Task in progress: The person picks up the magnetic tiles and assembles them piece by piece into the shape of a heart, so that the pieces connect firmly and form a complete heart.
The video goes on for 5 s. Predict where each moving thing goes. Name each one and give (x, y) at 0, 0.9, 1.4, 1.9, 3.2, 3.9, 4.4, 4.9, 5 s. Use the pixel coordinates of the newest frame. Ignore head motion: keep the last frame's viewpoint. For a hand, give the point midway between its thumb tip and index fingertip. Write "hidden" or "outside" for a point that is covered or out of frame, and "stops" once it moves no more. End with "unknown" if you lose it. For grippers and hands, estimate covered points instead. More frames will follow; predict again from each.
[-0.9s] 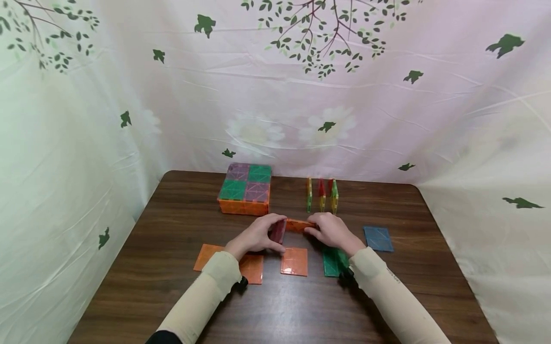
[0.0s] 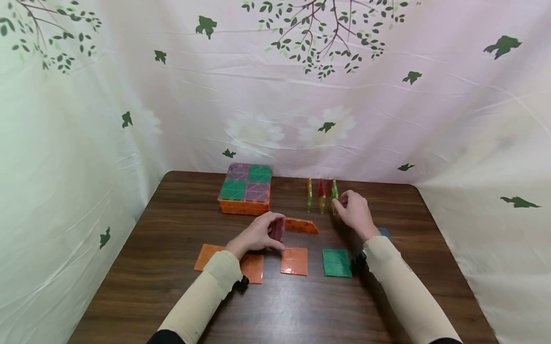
red, green and yellow trapezoid tile piece: (334, 196) (342, 192) (338, 208) (315, 234) (300, 239) (305, 238) stops
green square tile: (337, 263) (337, 263) (337, 263) (337, 263) (337, 263) (333, 264) (339, 242) (323, 229) (323, 228)
right hand: (342, 201) (355, 193) (353, 210) (328, 234) (310, 242) (338, 268) (343, 244) (328, 232) (327, 231)

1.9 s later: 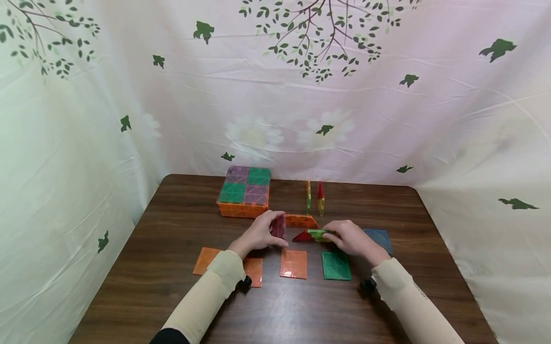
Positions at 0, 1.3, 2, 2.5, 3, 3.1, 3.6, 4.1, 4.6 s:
red, green and yellow trapezoid tile piece: (313, 236) (299, 241) stops
green square tile: (336, 266) (336, 266) (332, 266) (338, 245) (322, 231) (322, 231) (319, 229) (320, 234) (320, 235)
right hand: (327, 237) (308, 244) (337, 270) (342, 246) (327, 234) (325, 234) (322, 231) (316, 243) (315, 246)

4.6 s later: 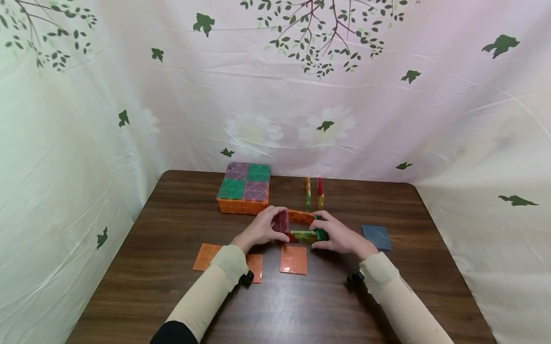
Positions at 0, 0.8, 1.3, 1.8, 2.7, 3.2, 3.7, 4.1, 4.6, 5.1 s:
orange square tile: (294, 260) (294, 260) (294, 260) (292, 260) (300, 260) (305, 222) (302, 222) (301, 222) (302, 225) (300, 229)
right hand: (315, 242) (317, 244) (316, 236) (301, 272) (306, 264) (311, 226) (306, 225) (303, 225) (317, 230) (315, 232)

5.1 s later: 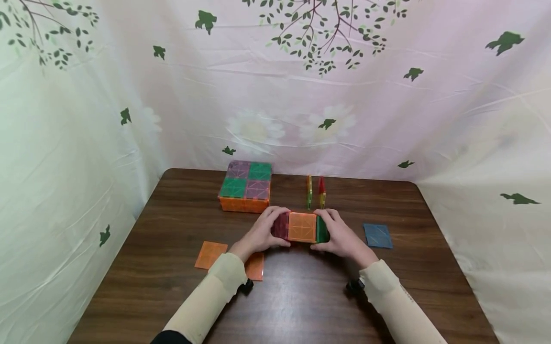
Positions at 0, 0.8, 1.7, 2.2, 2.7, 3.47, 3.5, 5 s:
purple square tile: (281, 226) (265, 230) (231, 222) (225, 216) (226, 217) (237, 218) (237, 218) hidden
orange trapezoid tile piece: hidden (285, 224) (250, 218) (245, 214) (247, 213) (258, 216) (258, 216) (240, 193)
green square tile: (321, 229) (306, 229) (270, 225) (264, 223) (264, 224) (277, 223) (277, 223) (247, 217)
orange square tile: (301, 227) (285, 242) (250, 236) (244, 232) (244, 233) (259, 234) (259, 234) hidden
purple, green and orange tile box: (246, 184) (246, 184) (246, 184) (246, 184) (252, 184) (260, 187) (260, 187) (273, 189)
left hand: (294, 229) (278, 231) (235, 219) (227, 212) (234, 214) (244, 218) (244, 218) (238, 199)
right hand: (317, 230) (304, 227) (275, 223) (273, 211) (277, 210) (284, 212) (284, 212) (288, 200)

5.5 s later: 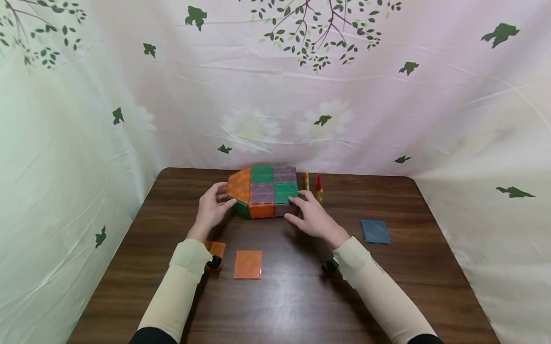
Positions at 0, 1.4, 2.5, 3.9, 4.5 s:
orange, yellow and green trapezoid tile piece: (307, 182) (305, 183) (311, 215) (299, 229) (295, 226)
orange square tile: (248, 265) (248, 265) (250, 266) (266, 227) (273, 229)
left hand: (234, 192) (240, 216) (256, 268) (268, 226) (282, 228)
right hand: (291, 207) (311, 195) (325, 229) (310, 236) (300, 233)

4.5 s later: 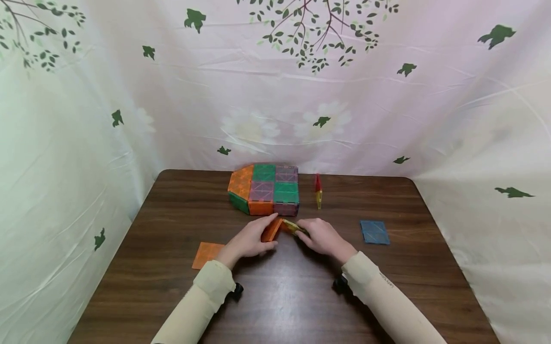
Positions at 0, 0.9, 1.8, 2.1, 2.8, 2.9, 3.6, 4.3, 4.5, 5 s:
red and yellow trapezoid tile piece: (319, 191) (319, 191) (320, 188) (326, 192) (338, 232) (336, 235) (296, 244) (293, 242) (293, 243) (294, 246)
right hand: (299, 234) (309, 221) (329, 189) (338, 196) (352, 232) (350, 235) (310, 246) (304, 243) (305, 244) (307, 247)

